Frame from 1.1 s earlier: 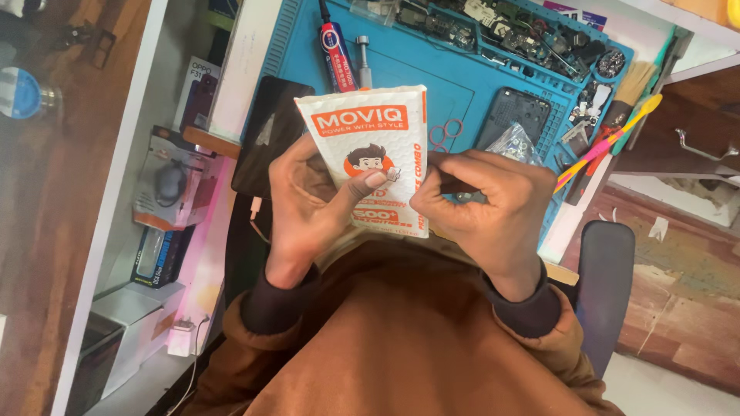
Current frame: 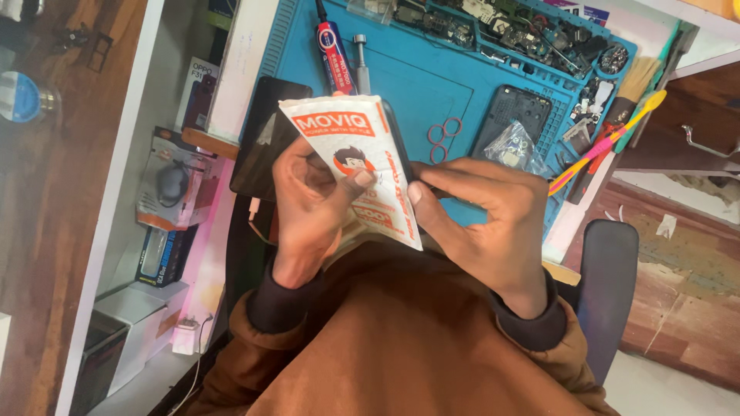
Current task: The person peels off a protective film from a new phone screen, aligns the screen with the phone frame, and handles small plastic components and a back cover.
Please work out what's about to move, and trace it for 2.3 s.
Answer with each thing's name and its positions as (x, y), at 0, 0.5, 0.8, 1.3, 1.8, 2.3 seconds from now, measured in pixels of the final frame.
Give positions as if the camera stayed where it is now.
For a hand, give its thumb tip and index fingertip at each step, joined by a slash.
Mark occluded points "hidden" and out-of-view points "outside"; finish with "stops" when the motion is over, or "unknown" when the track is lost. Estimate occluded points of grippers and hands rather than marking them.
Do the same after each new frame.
white and orange MOVIQ packaging sleeve: (360, 169) (357, 161) (357, 167) (398, 148) (434, 143) (434, 143)
new black phone screen with printed film: (401, 150) (410, 158) (417, 155) (483, 114) (427, 148) (431, 152)
left hand: (370, 171)/(355, 127) (371, 170)/(359, 126) (357, 165)/(352, 105) (410, 145)/(413, 84) (458, 153)/(443, 117) (460, 162)/(439, 109)
right hand: (416, 187)/(420, 170) (413, 202)/(420, 168) (424, 173)/(413, 149) (519, 149)/(509, 119) (472, 176)/(452, 151) (469, 153)/(483, 113)

